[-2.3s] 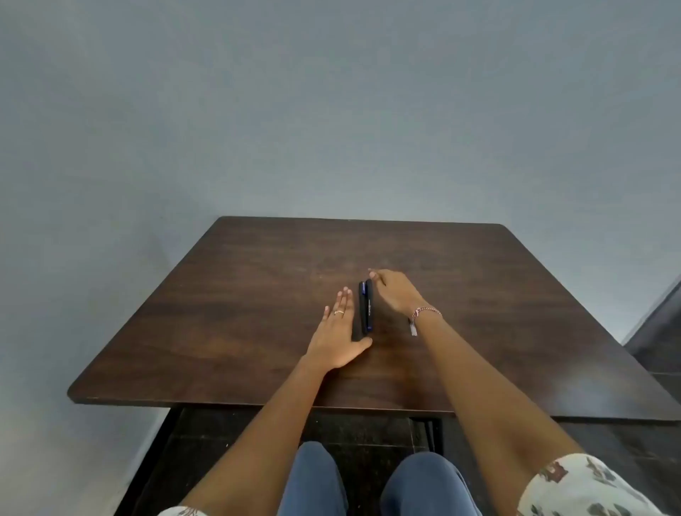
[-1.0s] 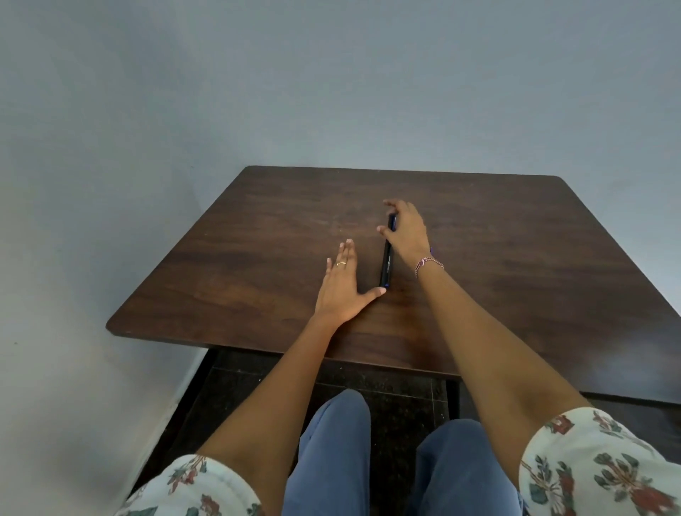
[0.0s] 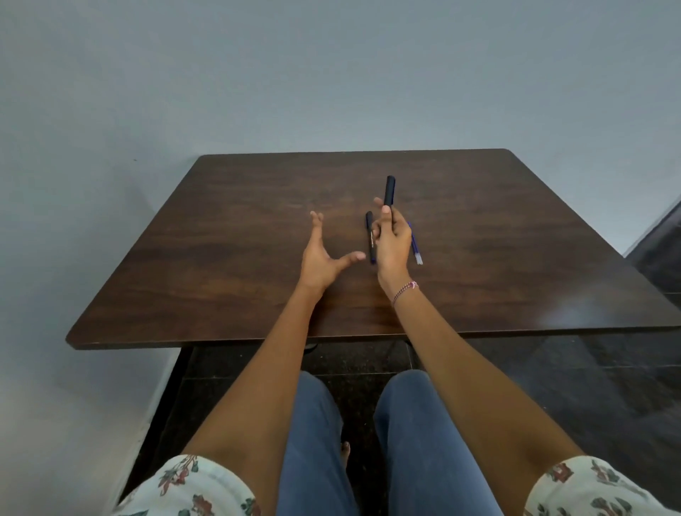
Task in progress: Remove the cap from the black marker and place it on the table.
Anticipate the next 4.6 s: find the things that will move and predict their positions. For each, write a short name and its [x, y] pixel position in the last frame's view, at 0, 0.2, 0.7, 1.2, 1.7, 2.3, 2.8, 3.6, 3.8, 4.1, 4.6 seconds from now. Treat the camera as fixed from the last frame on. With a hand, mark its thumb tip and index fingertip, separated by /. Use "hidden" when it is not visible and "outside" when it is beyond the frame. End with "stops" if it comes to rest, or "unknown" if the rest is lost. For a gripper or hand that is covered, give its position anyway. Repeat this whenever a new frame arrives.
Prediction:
black marker body: [388, 202] [387, 216] [372, 222] [361, 236] [357, 237] [356, 243] [359, 263] [353, 249] [368, 259] [371, 256] [373, 251]
black marker cap: [389, 189] [385, 206] [369, 212] [352, 223] [349, 226] [341, 225] [342, 224] [325, 224] [323, 222] [347, 227] [343, 240]
black and blue pen tip section: hidden hidden hidden hidden hidden hidden hidden [341, 236] [349, 232] [377, 219] [384, 216]
left hand: [362, 253]/[312, 214] [354, 247]/[311, 220] [334, 220]/[343, 221] [349, 222]/[355, 212] [351, 225]/[350, 222] [345, 224]/[340, 221] [341, 222]/[344, 216] [323, 221]/[321, 218] [321, 222]/[319, 218] [346, 231]/[340, 224] [340, 245]/[336, 235]
right hand: [387, 210]/[375, 206] [388, 226]/[373, 225] [374, 228]/[365, 248] [363, 238]/[357, 253] [359, 240]/[355, 257] [360, 236]/[353, 258] [351, 253]/[349, 245] [353, 254]/[356, 241] [359, 250]/[360, 236] [371, 241]/[376, 228] [374, 238]/[381, 227]

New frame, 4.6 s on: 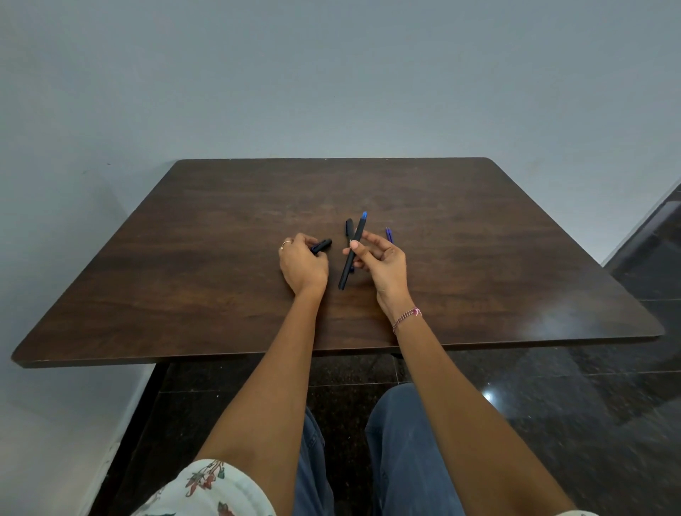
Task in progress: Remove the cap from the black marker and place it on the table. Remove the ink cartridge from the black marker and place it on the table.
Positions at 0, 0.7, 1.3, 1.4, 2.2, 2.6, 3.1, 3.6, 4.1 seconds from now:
black marker body: [350, 259] [340, 274] [332, 268] stops
black and blue pen tip section: [362, 222] [333, 237] [323, 230] [323, 232] [323, 231] [321, 230] [319, 229] [320, 229] [316, 233]
left hand: [317, 252]/[313, 241] [323, 232]/[327, 227] [322, 236]/[324, 222] [322, 237]/[327, 223] [320, 231]/[324, 216] [321, 228]/[322, 219] [321, 233]/[318, 223] [318, 234]/[322, 222] [311, 233]/[319, 220]
right hand: [352, 244]/[359, 233] [331, 260]/[335, 247] [331, 268]/[330, 244] [331, 268]/[330, 244] [330, 267]/[328, 250] stops

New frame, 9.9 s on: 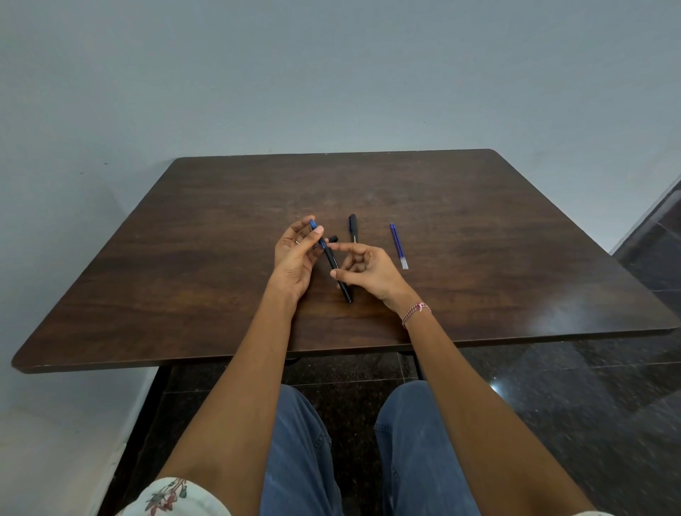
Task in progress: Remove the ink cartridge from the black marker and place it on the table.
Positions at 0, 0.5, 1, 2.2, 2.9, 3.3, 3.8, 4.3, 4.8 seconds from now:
black and blue pen tip section: [317, 232] [316, 233] [312, 219] [303, 241] hidden hidden [303, 233] stops
thin dark ink cartridge: hidden hidden [322, 239] [333, 227] [341, 223] [336, 221] [327, 208] [254, 231] [249, 253]
left hand: [322, 232]/[313, 219] [319, 231]/[310, 218] [313, 217]/[305, 205] [303, 219]/[291, 222] [341, 227]/[334, 230] [333, 212]/[331, 216] [320, 188]/[319, 191] [260, 211]/[252, 216] [257, 233]/[247, 237]
right hand: [331, 274]/[328, 245] [332, 275]/[330, 249] [332, 275]/[332, 249] [336, 265]/[338, 237] [339, 261]/[346, 232] [337, 265]/[345, 235] [336, 265]/[342, 234] stops

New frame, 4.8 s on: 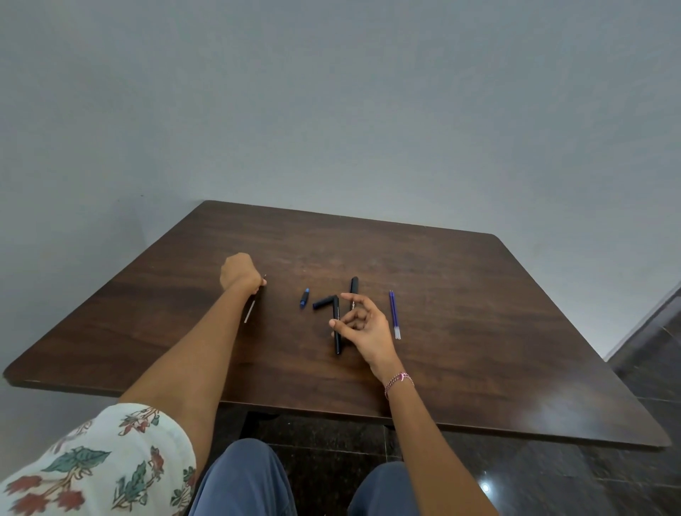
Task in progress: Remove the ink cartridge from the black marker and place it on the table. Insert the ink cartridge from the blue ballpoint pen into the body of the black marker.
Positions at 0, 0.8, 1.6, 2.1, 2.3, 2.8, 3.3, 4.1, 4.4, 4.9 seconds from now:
black marker body: [336, 327] [340, 324] [339, 319] [333, 319] [327, 320] [326, 318] [327, 316] [323, 310] stops
blue ink cartridge: [396, 315] [396, 315] [396, 315] [396, 315] [396, 315] [399, 315] [406, 316] [406, 295] [371, 260] [348, 249]
left hand: [266, 282]/[255, 284] [321, 295]/[322, 293] [337, 304]/[335, 307] [336, 303]/[332, 303] [335, 306]/[334, 301] [337, 306]/[332, 298] [336, 304]/[330, 295] [333, 297]/[326, 290] stops
right hand: [331, 322]/[342, 295] [334, 320]/[346, 295] [340, 315]/[346, 310] [402, 301]/[405, 302] [400, 312]/[406, 311] [402, 316]/[406, 314] [405, 313]/[407, 315] [405, 284]/[409, 297] [377, 254]/[372, 259] [352, 248]/[351, 249]

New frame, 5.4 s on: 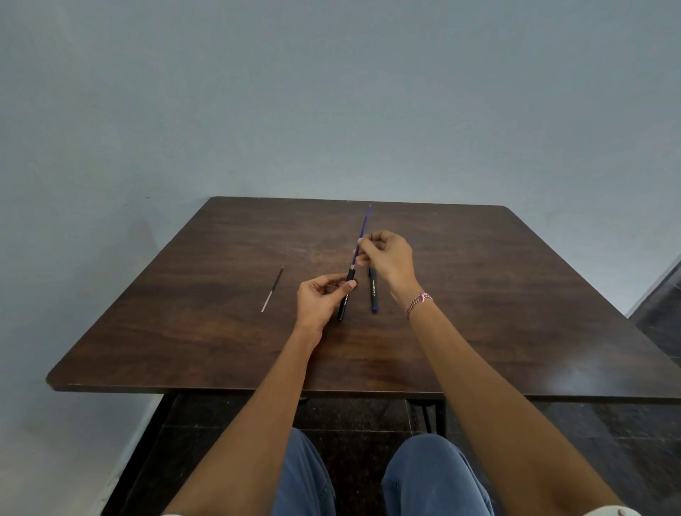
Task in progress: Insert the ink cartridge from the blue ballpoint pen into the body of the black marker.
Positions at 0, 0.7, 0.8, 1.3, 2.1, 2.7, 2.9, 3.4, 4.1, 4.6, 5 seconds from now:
black marker body: [346, 297] [327, 281] [319, 265] [308, 262] [320, 266] [336, 266] [351, 274] [364, 290] [365, 290] [369, 290] [363, 289]
black and blue pen tip section: [327, 280] [327, 280] [327, 280] [327, 280] [339, 259] [401, 274] [403, 276] [408, 274] [409, 273] [407, 274] [403, 276]
blue ink cartridge: [360, 240] [327, 246] [319, 245] [311, 244] [319, 248] [342, 249] [359, 259] [381, 279] [383, 281] [384, 283] [378, 284]
left hand: [354, 285]/[348, 275] [329, 272]/[322, 264] [322, 269]/[315, 263] [312, 266]/[306, 261] [322, 270]/[318, 265] [334, 270]/[336, 269] [349, 281]/[349, 277] [361, 297]/[361, 289] [362, 297]/[361, 289] [366, 297]/[365, 290] [359, 297]/[358, 290]
right hand: [361, 241]/[361, 242] [357, 247]/[359, 257] [356, 248]/[359, 259] [324, 267]/[329, 267] [343, 253]/[343, 247] [403, 274]/[409, 266] [405, 274]/[410, 269] [413, 273]/[418, 270] [413, 274]/[418, 268] [413, 273]/[419, 268] [409, 274]/[409, 271]

